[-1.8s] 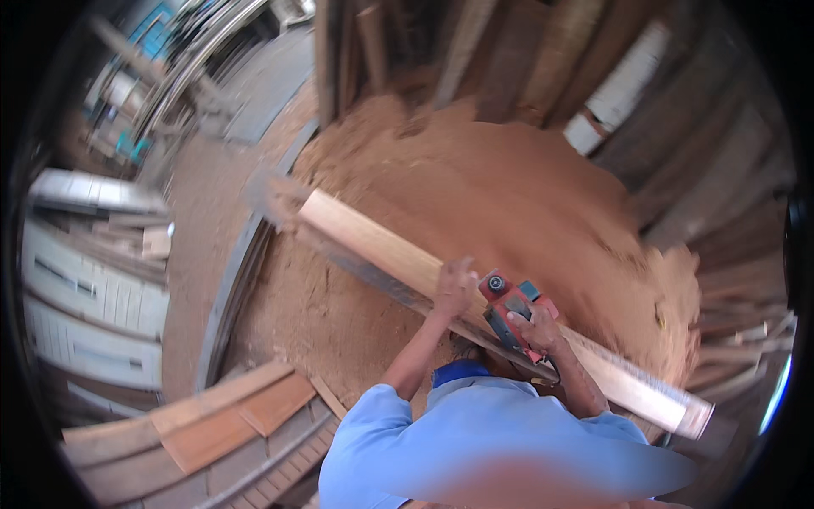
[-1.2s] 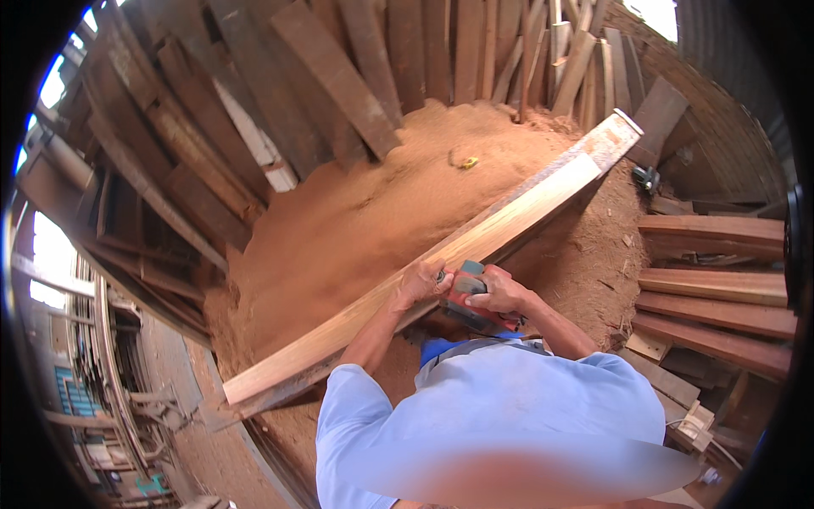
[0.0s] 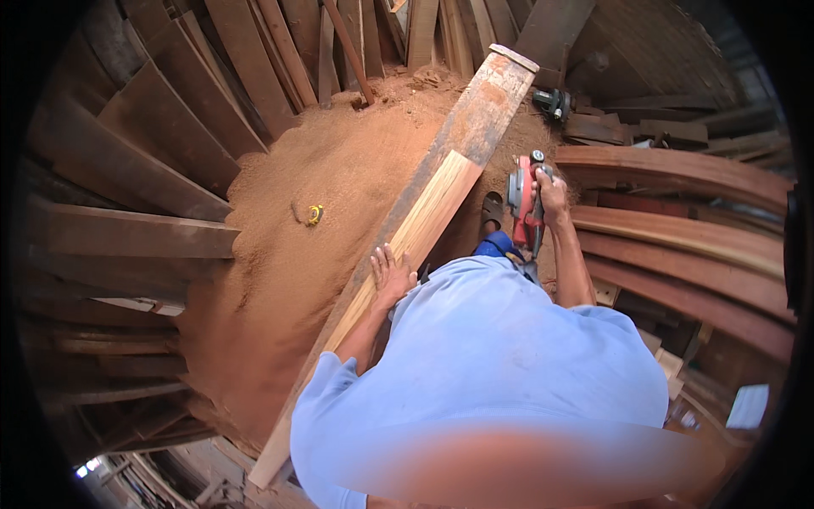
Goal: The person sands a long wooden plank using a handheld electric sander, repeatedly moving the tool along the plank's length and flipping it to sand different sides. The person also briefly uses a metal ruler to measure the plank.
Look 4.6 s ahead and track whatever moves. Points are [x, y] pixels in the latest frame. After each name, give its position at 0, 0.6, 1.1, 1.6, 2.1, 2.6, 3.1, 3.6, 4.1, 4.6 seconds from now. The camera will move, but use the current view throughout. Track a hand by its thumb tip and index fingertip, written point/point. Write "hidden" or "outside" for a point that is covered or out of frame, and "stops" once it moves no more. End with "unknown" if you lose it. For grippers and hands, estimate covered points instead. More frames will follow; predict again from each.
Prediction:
red electric hand planer: [527, 204] [510, 81] stops
long pale wooden plank: [388, 274] [388, 274] [374, 302] [371, 334] [383, 331] [367, 329] [358, 374] [360, 404] [360, 404] [357, 376]
left hand: [415, 276]/[402, 252] [456, 246]/[448, 249] [410, 256]/[420, 263] [421, 276]/[427, 271] [426, 301]/[422, 281] [395, 272]/[401, 276] [472, 287]/[476, 275] [462, 307]/[475, 287] [462, 308]/[470, 292] [458, 289]/[467, 278]
right hand: [536, 173]/[532, 176] [507, 60]/[506, 64] [446, 145]/[440, 132] [470, 188]/[464, 180] [471, 209]/[458, 194] [454, 188]/[425, 176] [444, 233]/[424, 226] [462, 290]/[471, 276] [463, 294]/[471, 282] [407, 248]/[402, 242]

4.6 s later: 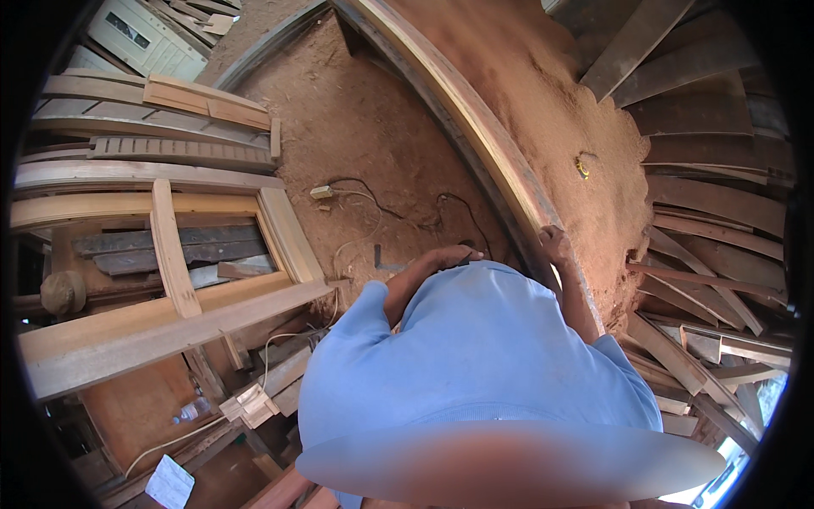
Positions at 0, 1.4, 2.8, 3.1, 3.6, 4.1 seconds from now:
long pale wooden plank: [477, 127] [498, 155] [501, 170] [504, 169] [519, 181] hidden
left hand: [482, 254]/[484, 267] [448, 317]/[448, 318] [433, 310]/[433, 311] [422, 300]/[421, 301] [405, 291]/[398, 282] [394, 275]/[391, 267]
right hand: [540, 231]/[542, 230] [551, 278]/[564, 254] [537, 252]/[548, 225] [516, 204]/[532, 182] [546, 216]/[568, 195] [564, 228]/[576, 209]

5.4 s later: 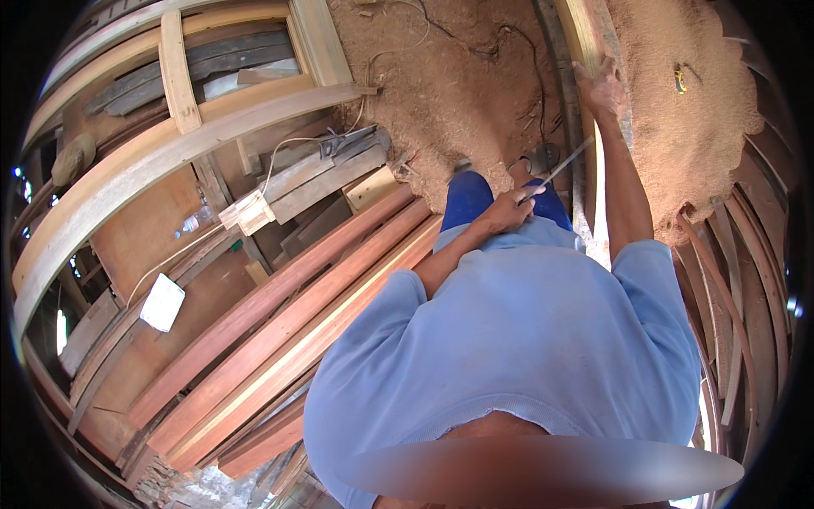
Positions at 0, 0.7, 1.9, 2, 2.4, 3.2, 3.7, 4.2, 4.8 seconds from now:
long pale wooden plank: [584, 45] [600, 63] outside [589, 12] [646, 53] hidden hidden hidden hidden
metal try square: [551, 176] [545, 88] [534, 121] [556, 130] [610, 177] [662, 184] outside hidden hidden
left hand: [533, 203]/[543, 189] [547, 105]/[557, 94] [551, 116]/[555, 117] [568, 136]/[569, 134] [633, 176]/[637, 158] [655, 247]/[644, 191] [182, 82]/[179, 76] unknown
right hand: [576, 65]/[607, 62] [540, 181]/[539, 174] [588, 197]/[617, 176] [600, 201]/[618, 181] [651, 236]/[662, 218] unknown

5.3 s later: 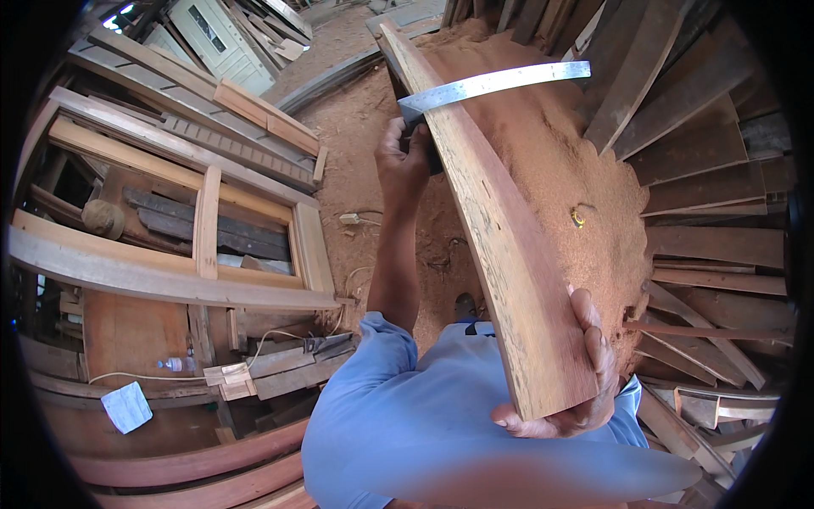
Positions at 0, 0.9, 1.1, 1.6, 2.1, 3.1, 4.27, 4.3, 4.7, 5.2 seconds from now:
long pale wooden plank: [471, 165] [459, 164] [462, 164] [537, 205] [514, 227] [462, 179] stops
metal try square: [452, 93] [433, 70] [438, 68] [413, 169] [391, 230] [410, 306] [361, 313] stops
left hand: [423, 122]/[426, 121] [404, 95]/[408, 95] [408, 93]/[413, 93] [394, 206]/[393, 208] [370, 264]/[369, 266] [394, 323]/[394, 322] [422, 378]/[425, 378] [417, 375]/[420, 375] [415, 362]/[419, 363] [400, 398]/[398, 398]
right hand: [495, 432]/[589, 333] [484, 433]/[574, 341] [501, 427]/[589, 317] [605, 343]/[616, 318] [557, 335]/[552, 332] [515, 302]/[533, 308] [506, 304]/[524, 299] [505, 303]/[523, 298] [509, 311]/[527, 305] [471, 378]/[476, 364]

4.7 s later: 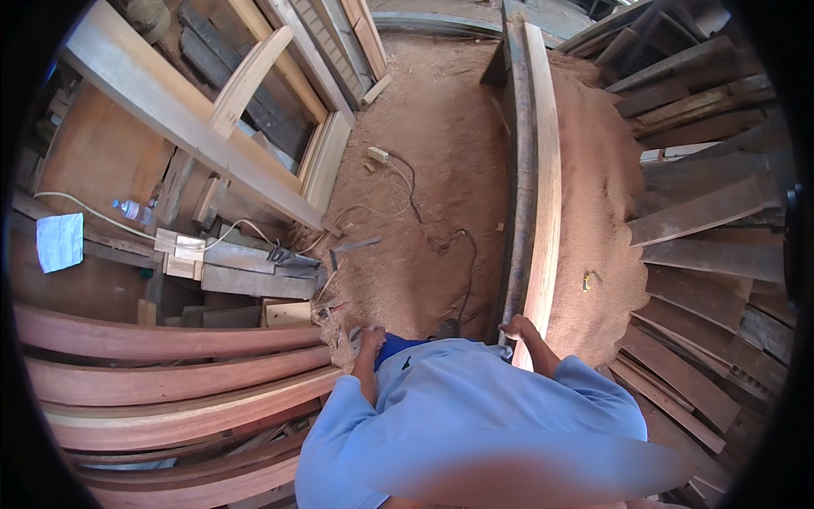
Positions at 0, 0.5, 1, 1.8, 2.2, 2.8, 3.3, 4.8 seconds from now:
black marker pen: hidden hidden hidden [350, 333] [384, 307] [474, 234] [514, 209] [556, 96]
left hand: [382, 326]/[384, 329] [347, 353]/[343, 352] [342, 341]/[343, 344] [354, 340]/[352, 340] [403, 354]/[405, 355] [426, 257]/[425, 259] [384, 202]/[382, 206] [533, 126]/[521, 120]
right hand: [498, 326]/[513, 330] [433, 369]/[441, 358] [437, 373]/[450, 359] [443, 372]/[456, 360] [435, 365]/[448, 356] [464, 232]/[456, 238] [509, 198]/[502, 201] [554, 90]/[553, 93]

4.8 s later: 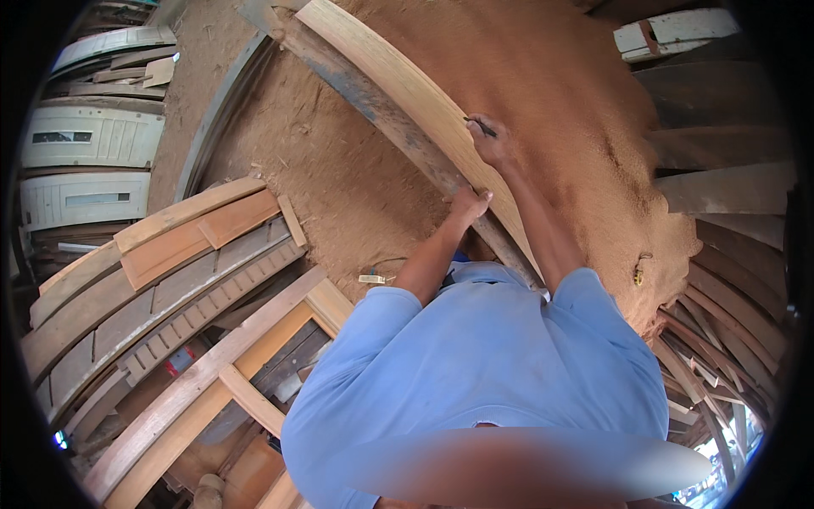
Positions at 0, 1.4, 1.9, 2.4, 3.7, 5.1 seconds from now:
long pale wooden plank: [460, 146] [460, 146] [460, 146] [460, 146] [542, 249] [546, 277]
black marker pen: [482, 126] [561, 204] [550, 227] [572, 259] [560, 317] [589, 327]
left hand: [491, 197]/[464, 182] [487, 192]/[469, 188] [484, 190]/[464, 183] [487, 189]/[465, 177] [481, 209]/[533, 195] [496, 247]/[509, 218]
right hand: [471, 123]/[470, 118] [553, 198]/[548, 196] [543, 220]/[542, 218] [565, 251]/[563, 250] [565, 315]/[564, 316] [591, 324]/[590, 321]

